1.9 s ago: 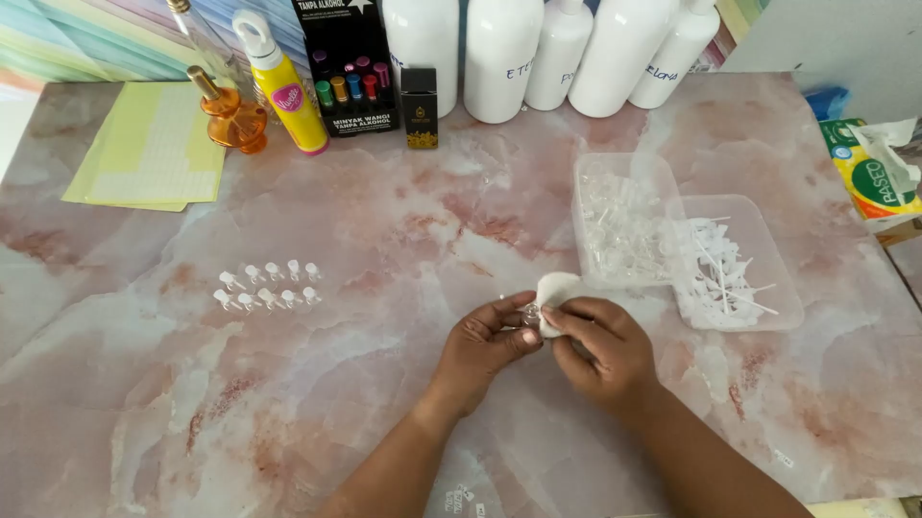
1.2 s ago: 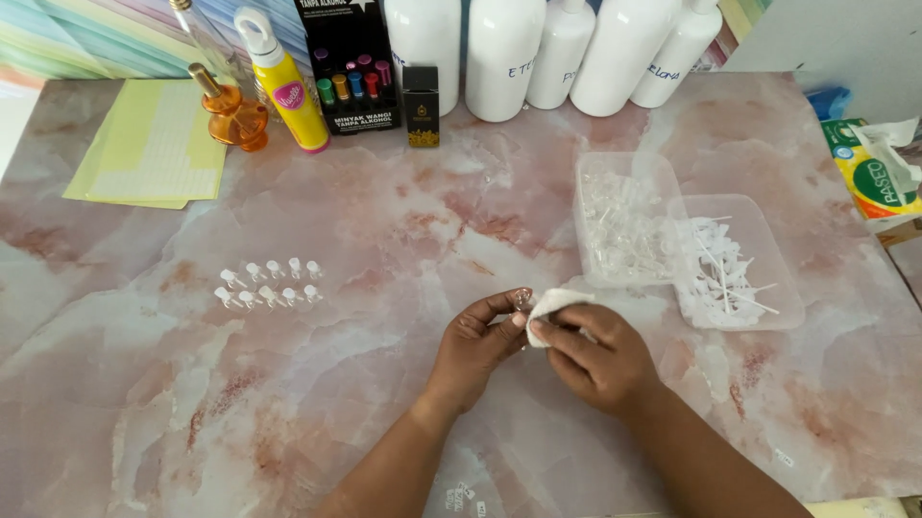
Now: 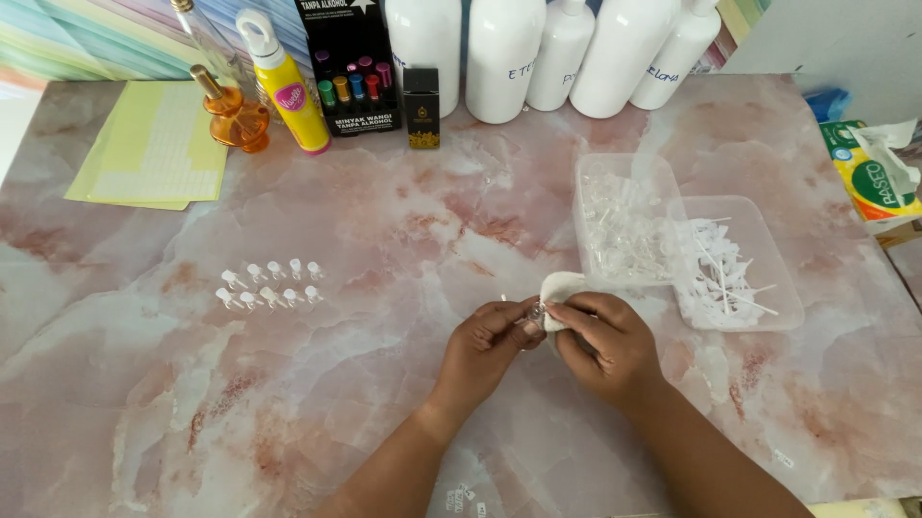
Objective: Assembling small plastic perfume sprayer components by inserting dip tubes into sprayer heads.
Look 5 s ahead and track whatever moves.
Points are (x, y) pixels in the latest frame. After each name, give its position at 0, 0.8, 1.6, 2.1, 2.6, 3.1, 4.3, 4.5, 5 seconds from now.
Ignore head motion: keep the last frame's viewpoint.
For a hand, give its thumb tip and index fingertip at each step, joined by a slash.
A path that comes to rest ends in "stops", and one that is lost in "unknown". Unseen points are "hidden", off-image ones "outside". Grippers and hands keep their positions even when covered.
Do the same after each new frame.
white wiping cloth: (558, 294) (562, 296) (566, 311) (555, 333) (563, 349) (555, 337) (554, 365) (573, 370) (575, 367)
small clear vial: (533, 315) (545, 324) (530, 309) (526, 324) (536, 330) (534, 326) (546, 330) stops
left hand: (537, 327)/(536, 307) (542, 341)/(538, 317) (520, 315)/(498, 274) (543, 338)/(504, 277) (547, 338)/(515, 283) (540, 343)/(505, 287) stops
right hand: (564, 317)/(550, 304) (592, 306)/(566, 301) (572, 317)/(583, 291) (559, 321)/(554, 310) (564, 314)/(566, 306) (558, 311)/(564, 298) (554, 331)/(546, 299) (558, 330)/(554, 299) (561, 325)/(558, 298)

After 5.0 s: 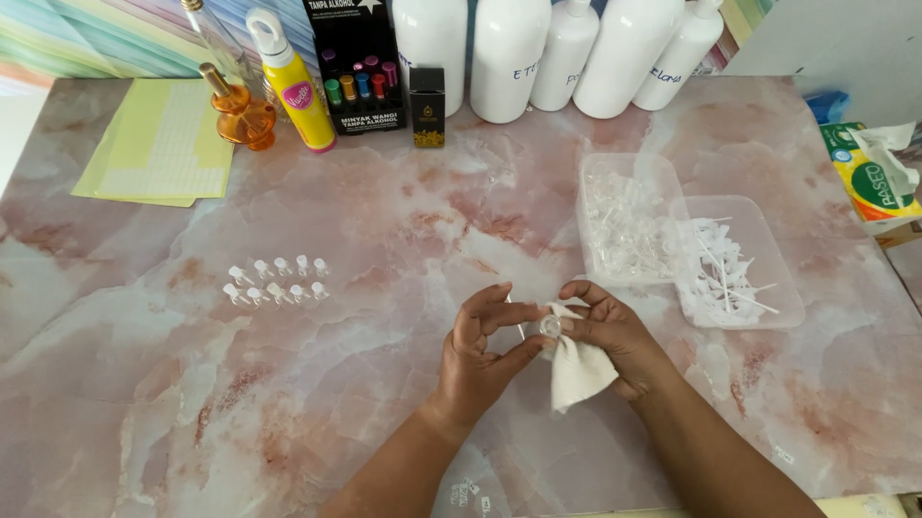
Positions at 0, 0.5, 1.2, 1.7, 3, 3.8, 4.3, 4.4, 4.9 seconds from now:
white wiping cloth: (576, 364) (578, 354) (555, 347) (545, 348) (564, 300) stops
small clear vial: (550, 327) (545, 321) (532, 312) (527, 310) (499, 315) stops
left hand: (548, 341)/(511, 288) (543, 336)/(506, 285) (541, 334)/(501, 271) (530, 334)/(499, 271) (510, 335)/(481, 260) (502, 336)/(481, 266) (635, 324)/(661, 261) (738, 301)/(704, 247) (769, 243)/(697, 256)
right hand: (563, 322)/(560, 296) (566, 317)/(570, 293) (562, 310)/(561, 298) (550, 317)/(549, 300) (517, 333)/(504, 305) (496, 324)/(481, 295) (667, 280)/(664, 261) (712, 260)/(712, 244) (711, 268)/(709, 256)

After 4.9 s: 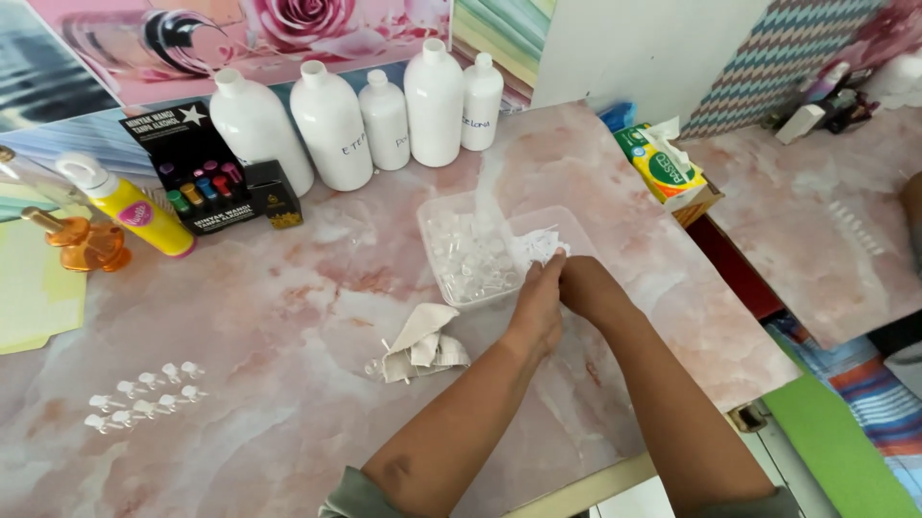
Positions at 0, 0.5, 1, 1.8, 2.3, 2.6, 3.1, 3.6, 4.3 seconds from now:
white sprayer head with tube: hidden hidden (438, 314) (399, 344) (377, 361) (376, 360) (382, 356) (375, 357) (378, 366)
left hand: (563, 247)/(533, 265) (566, 267)/(558, 256) (416, 414)/(368, 325) (391, 380)/(384, 362) (377, 378)/(369, 357) (376, 376)/(368, 358) (377, 376)/(372, 360) (371, 375)/(360, 354) (379, 377)/(370, 358)
right hand: (559, 270)/(555, 260) (561, 263)/(557, 249) (438, 327)/(435, 300) (380, 370)/(364, 363) (394, 366)/(377, 352) (392, 368)/(375, 350) (387, 365)/(379, 348) (381, 380)/(371, 342) (381, 368)/(380, 364)

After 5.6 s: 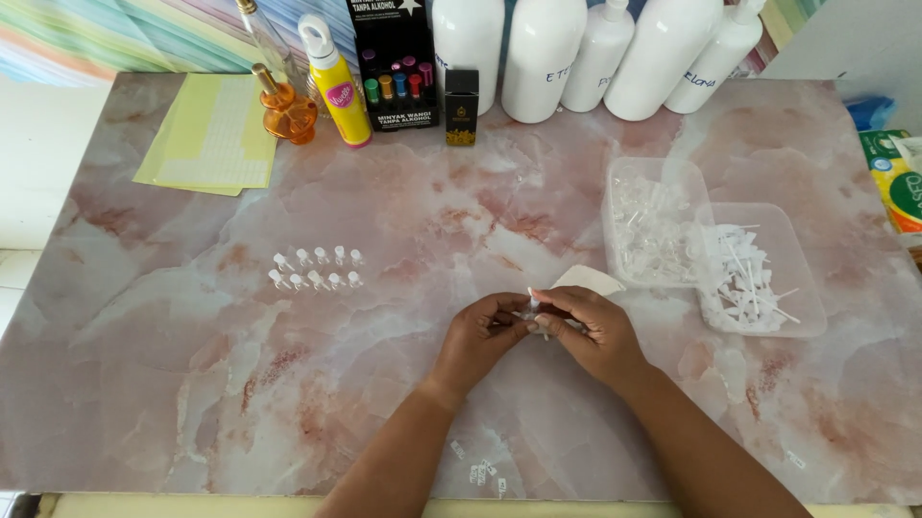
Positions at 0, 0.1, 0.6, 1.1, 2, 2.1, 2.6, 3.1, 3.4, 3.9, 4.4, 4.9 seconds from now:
small clear vial: (529, 315) (530, 316) (532, 312) (520, 315) (384, 316) (350, 323) (280, 314) (284, 310) stops
white sprayer head with tube: (533, 304) (535, 305) (540, 304) (526, 308) (383, 311) (347, 316) (269, 307) (273, 302) stops
left hand: (537, 324)/(529, 299) (537, 325)/(530, 301) (522, 321)/(525, 298) (520, 323)/(518, 297) (380, 336)/(345, 297) (347, 341)/(308, 305) (283, 332)/(234, 305) (284, 326)/(229, 303) (283, 326)/(227, 303) (281, 320)/(214, 303) (276, 328)/(212, 327) (570, 320)/(559, 300)
right hand: (544, 320)/(539, 292) (542, 318)/(538, 295) (528, 320)/(530, 294) (529, 320)/(528, 297) (384, 328)/(374, 292) (351, 334)/(336, 296) (283, 331)/(264, 290) (290, 340)/(280, 284) (290, 341)/(285, 282) (294, 344)/(291, 275) (298, 350)/(287, 288) (550, 310)/(553, 276)

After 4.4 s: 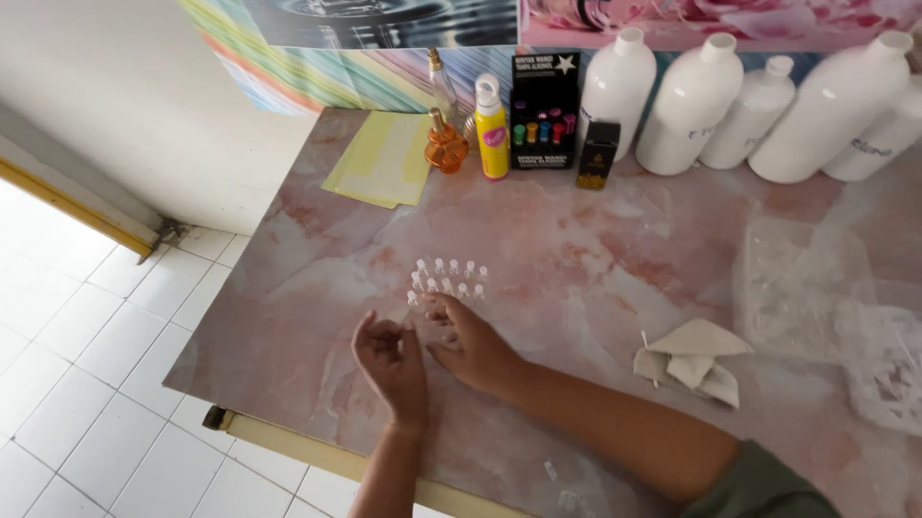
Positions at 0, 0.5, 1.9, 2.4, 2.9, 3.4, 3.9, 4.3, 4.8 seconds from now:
small clear vial: hidden hidden hidden hidden (703, 308) (600, 315) (617, 333) (633, 336) (633, 333)
white cotton swab: (650, 358) (650, 358) (650, 358) (650, 358) (649, 357) (648, 356) (648, 355) (674, 345) (684, 341)
left hand: (410, 327)/(366, 315) (688, 372)/(677, 349) (820, 275)/(805, 249) (868, 286)/(809, 276) (699, 332)/(691, 304) (606, 323)/(593, 293) (624, 346)/(621, 306) (635, 354)/(642, 314) (634, 351)/(643, 311)
right hand: (427, 348)/(427, 294) (665, 359)/(673, 326) (804, 320)/(810, 286) (797, 317)/(786, 287) (700, 316)/(710, 282) (653, 345)/(657, 346) (642, 354)/(653, 355) (671, 338)/(666, 329) (676, 347)/(675, 321)

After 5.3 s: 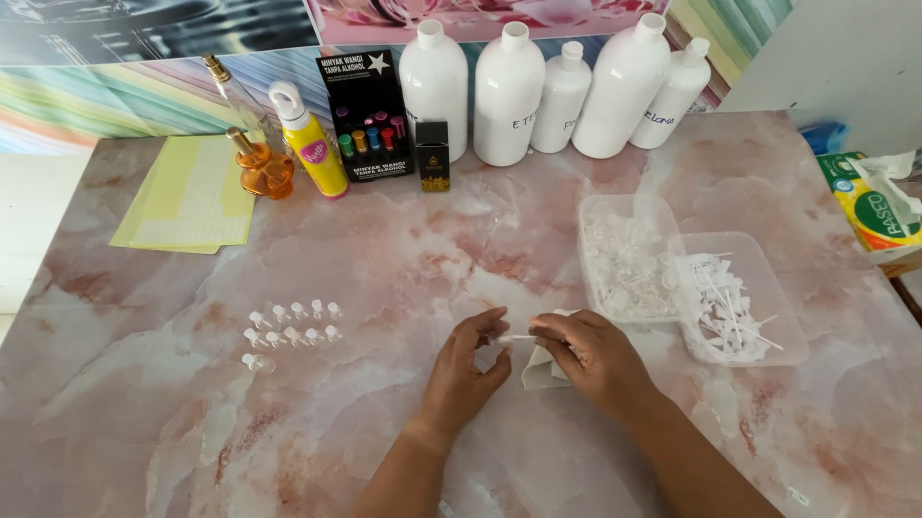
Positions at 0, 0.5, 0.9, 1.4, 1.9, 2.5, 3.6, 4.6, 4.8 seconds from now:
small clear vial: (494, 341) (500, 346) (503, 337) (507, 342) stops
left hand: (506, 355)/(501, 311) (513, 355)/(500, 313) (511, 351)/(495, 314) (514, 353)/(498, 315) (519, 365)/(508, 326) stops
right hand: (541, 343)/(534, 321) (544, 340)/(553, 314) (547, 334)/(559, 328) (550, 333)/(575, 306) (552, 335)/(572, 319) (543, 334)/(568, 327) (554, 334)/(582, 309) (548, 333)/(570, 322) (545, 343)/(561, 338)

